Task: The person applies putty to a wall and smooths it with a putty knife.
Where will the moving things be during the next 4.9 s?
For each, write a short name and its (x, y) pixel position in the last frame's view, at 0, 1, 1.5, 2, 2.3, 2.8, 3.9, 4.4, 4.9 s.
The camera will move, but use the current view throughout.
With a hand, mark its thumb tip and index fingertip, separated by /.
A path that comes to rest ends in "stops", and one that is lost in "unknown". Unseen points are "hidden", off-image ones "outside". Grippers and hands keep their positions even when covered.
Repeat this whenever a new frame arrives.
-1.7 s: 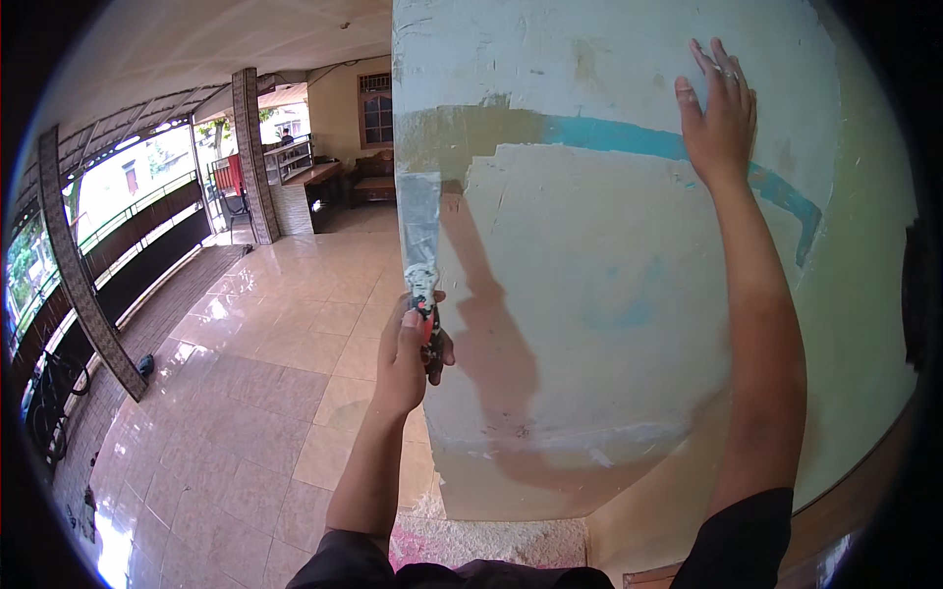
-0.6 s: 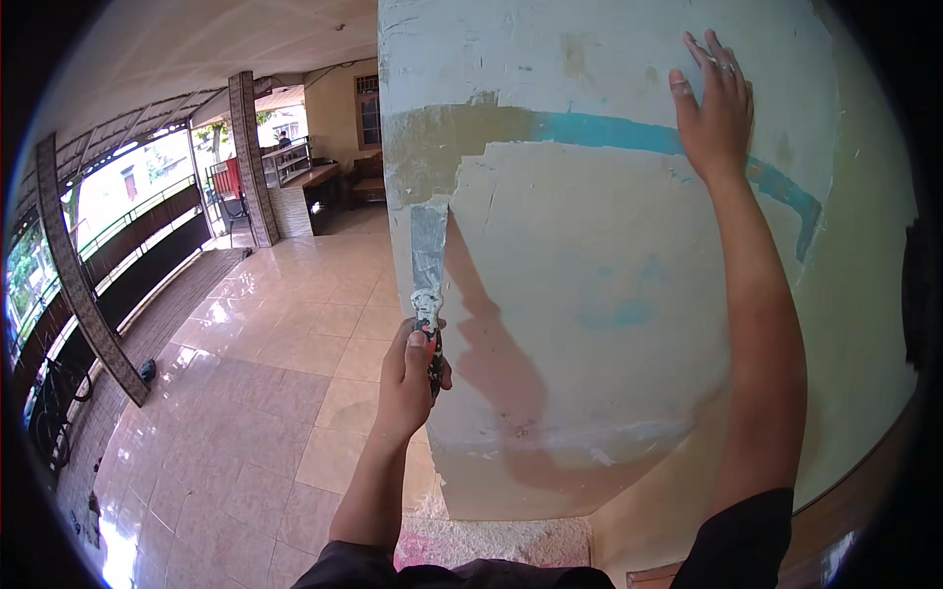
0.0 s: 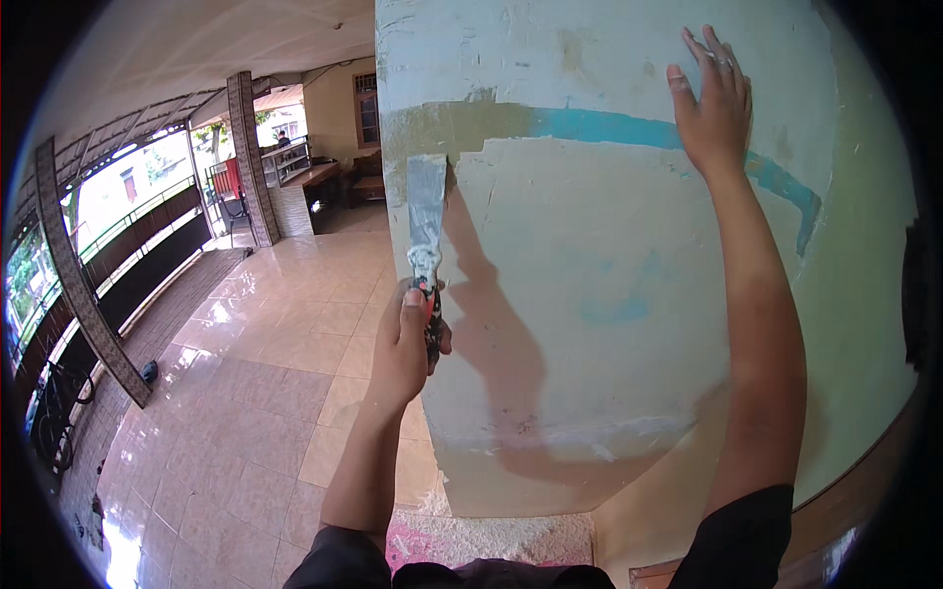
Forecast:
putty knife with black and orange handle: (424, 258) (444, 274) (451, 265) (469, 252) (475, 250) (485, 245) (520, 235) (525, 237) (544, 231)
left hand: (409, 287)/(442, 289) (435, 303)/(460, 310) (440, 291)/(463, 304) (456, 281)/(481, 292) (464, 279)/(487, 291) (474, 273)/(496, 287) (512, 260)/(529, 276) (520, 261)/(536, 283) (542, 254)/(559, 271)

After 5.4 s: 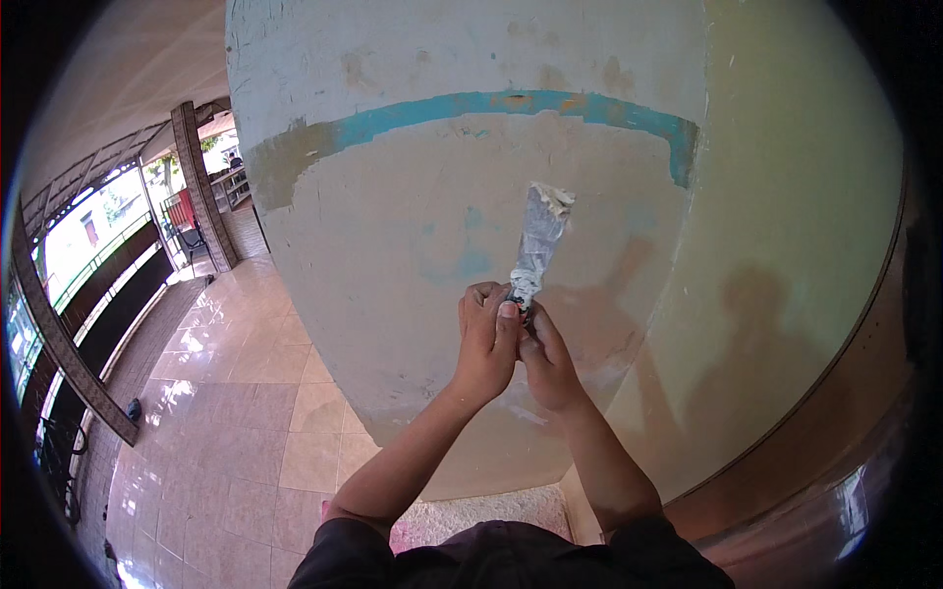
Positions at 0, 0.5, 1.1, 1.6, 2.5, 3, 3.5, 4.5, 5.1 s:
putty knife with black and orange handle: (528, 274) (603, 266) (655, 258) (690, 230) (675, 233) (662, 218) (660, 228) (661, 222) (668, 218)
left hand: (506, 305)/(511, 291) (446, 217)/(447, 195) (485, 121)/(497, 89) (496, 60)/(511, 28) (494, 61)/(499, 22) (489, 58)/(497, 23) unknown
right hand: (517, 327)/(512, 297) (596, 317)/(605, 295) (651, 295)/(658, 280) (684, 267)/(697, 247) (672, 273)/(681, 253) (652, 261)/(667, 238) (652, 267)/(665, 244) (657, 262)/(668, 241) (661, 257)/(673, 235)

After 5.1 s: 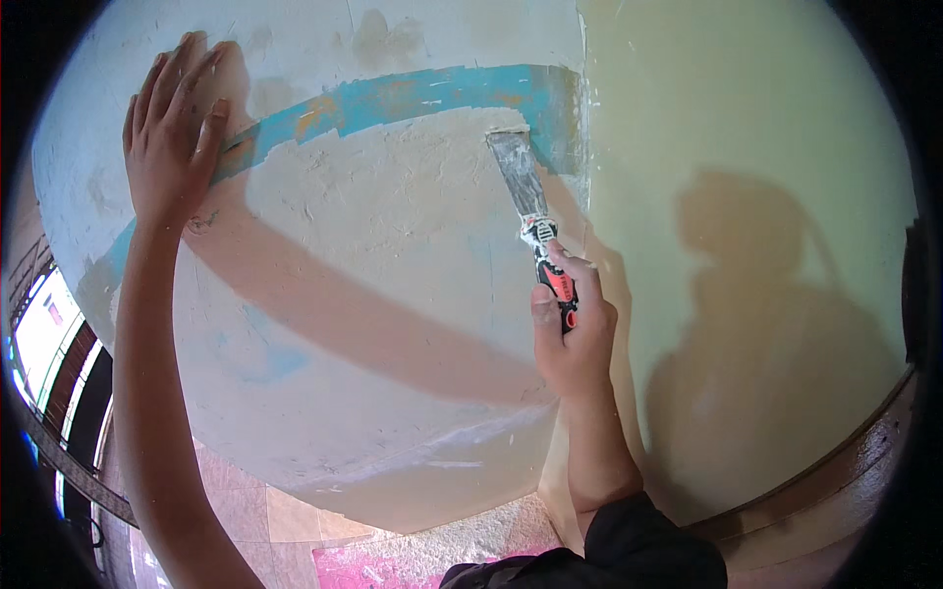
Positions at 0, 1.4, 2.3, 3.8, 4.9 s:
putty knife with black and orange handle: (538, 228) (530, 229) (526, 197) (541, 183) (541, 197)
right hand: (536, 293)/(552, 252) (535, 292)/(547, 251) (530, 269)/(545, 225) (541, 251)/(557, 210) (542, 265)/(558, 212)

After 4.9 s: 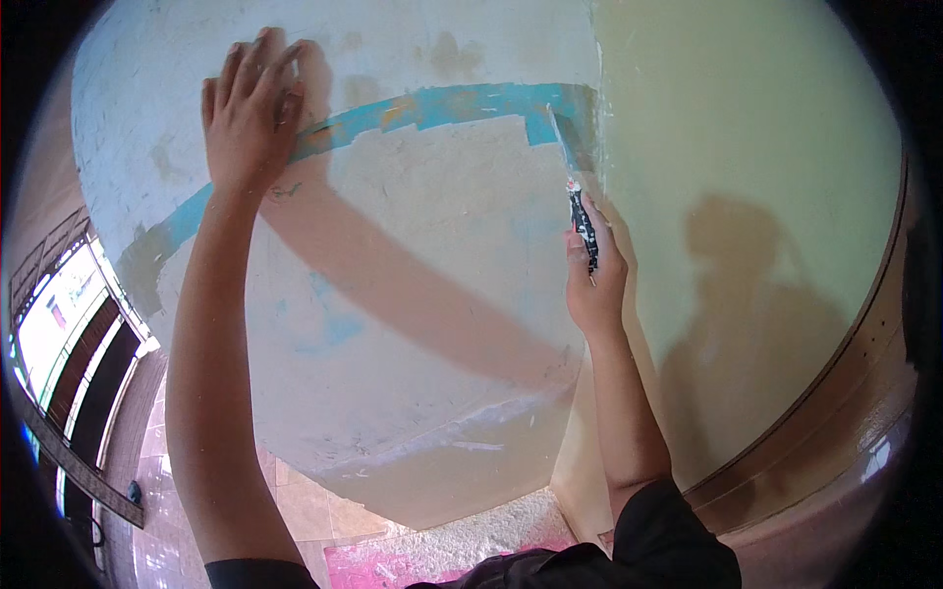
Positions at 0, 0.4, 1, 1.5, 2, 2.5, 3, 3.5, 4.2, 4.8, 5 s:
putty knife with black and orange handle: (573, 187) (473, 206) (416, 222) (417, 228) (471, 204) (536, 131) (520, 118) (491, 120) (493, 121) (463, 130) (457, 138)
left hand: (293, 83)/(301, 41) (228, 120)/(237, 75) (229, 124)/(232, 77) unknown
right hand: (575, 242)/(587, 199) (498, 280)/(495, 211) (424, 290)/(413, 229) (429, 292)/(418, 237) (471, 263)/(477, 213) (567, 164)/(561, 126) (557, 140)/(539, 110) (545, 140)/(514, 105) (554, 137)/(518, 102) (524, 142)/(488, 113) (528, 151)/(494, 123)

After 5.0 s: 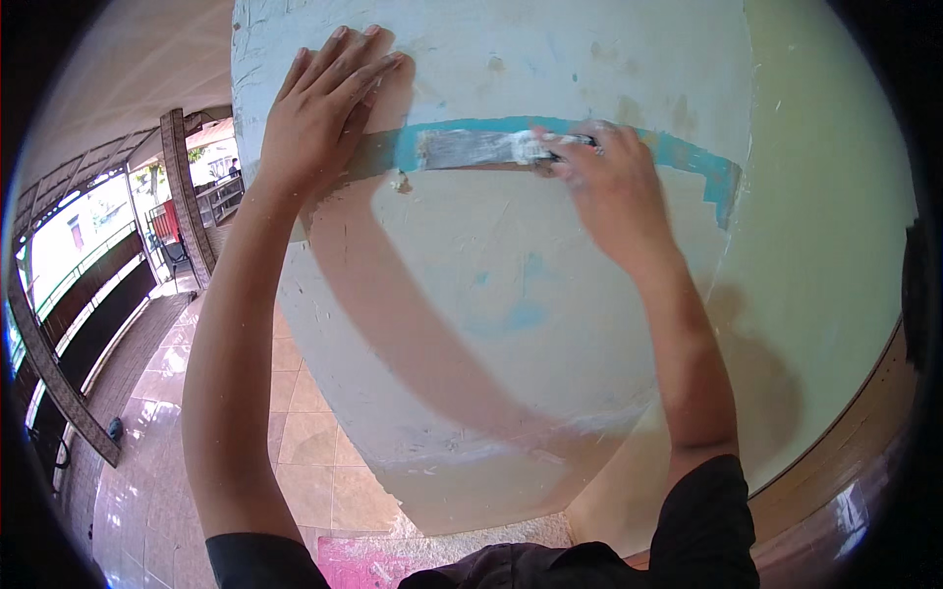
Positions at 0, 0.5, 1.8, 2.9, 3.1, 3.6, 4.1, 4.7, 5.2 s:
putty knife with black and orange handle: (520, 147) (499, 153) (617, 260) (652, 158) (624, 157) (652, 222) (612, 228) (633, 228) (650, 249)
left hand: (368, 88)/(399, 53) (369, 95)/(398, 60) (458, 120)/(458, 51) (418, 81)/(447, 41) (414, 81)/(446, 40) (415, 83)/(447, 40) (440, 81)/(472, 40) (448, 83)/(486, 38) (455, 84)/(484, 36)
right hand: (577, 170)/(553, 141) (551, 171)/(520, 140) (634, 305)/(648, 265) (683, 183)/(669, 150) (668, 184)/(653, 150) (674, 251)/(675, 219) (627, 263)/(638, 232) (640, 269)/(636, 256) (655, 283)/(638, 274)

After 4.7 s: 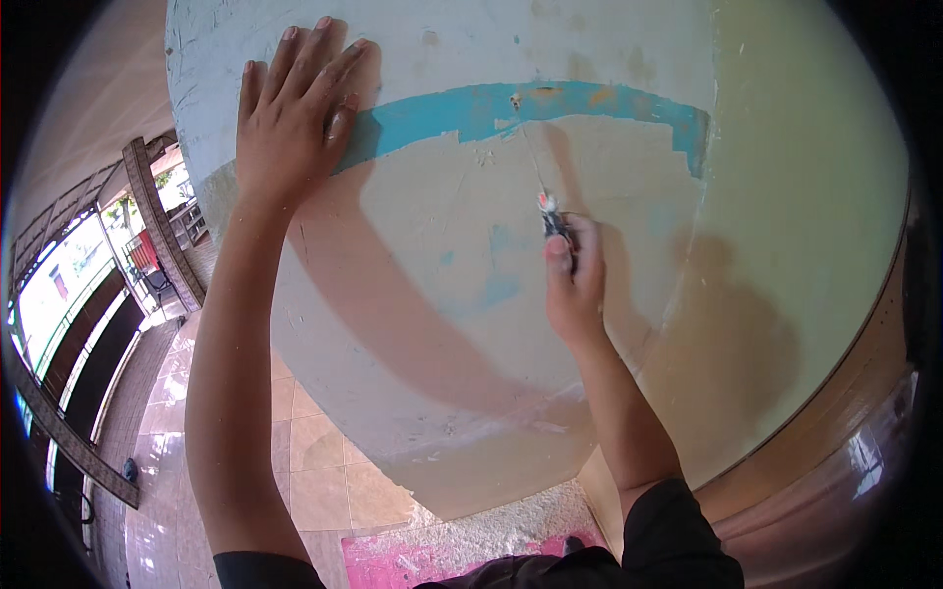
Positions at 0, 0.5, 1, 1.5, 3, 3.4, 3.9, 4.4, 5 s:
putty knife with black and orange handle: (545, 197) (570, 216) (605, 207) (676, 188) (669, 173) (663, 180) (651, 188) (645, 182) (492, 262)
left hand: (336, 97)/(361, 46) (342, 97)/(360, 45) (361, 99)/(362, 42) (464, 70)/(470, 8) (604, 70)/(612, 26) (594, 59)/(612, 27) (483, 54)/(479, 6) (344, 93)/(324, 41) (509, 298)/(494, 257)
right hand: (554, 239)/(556, 225) (579, 250)/(562, 242) (601, 262)/(617, 230) (661, 243)/(677, 214) (660, 223)/(675, 201) (655, 231)/(669, 206) (646, 238)/(659, 209) (636, 237)/(651, 208) (507, 337)/(532, 287)

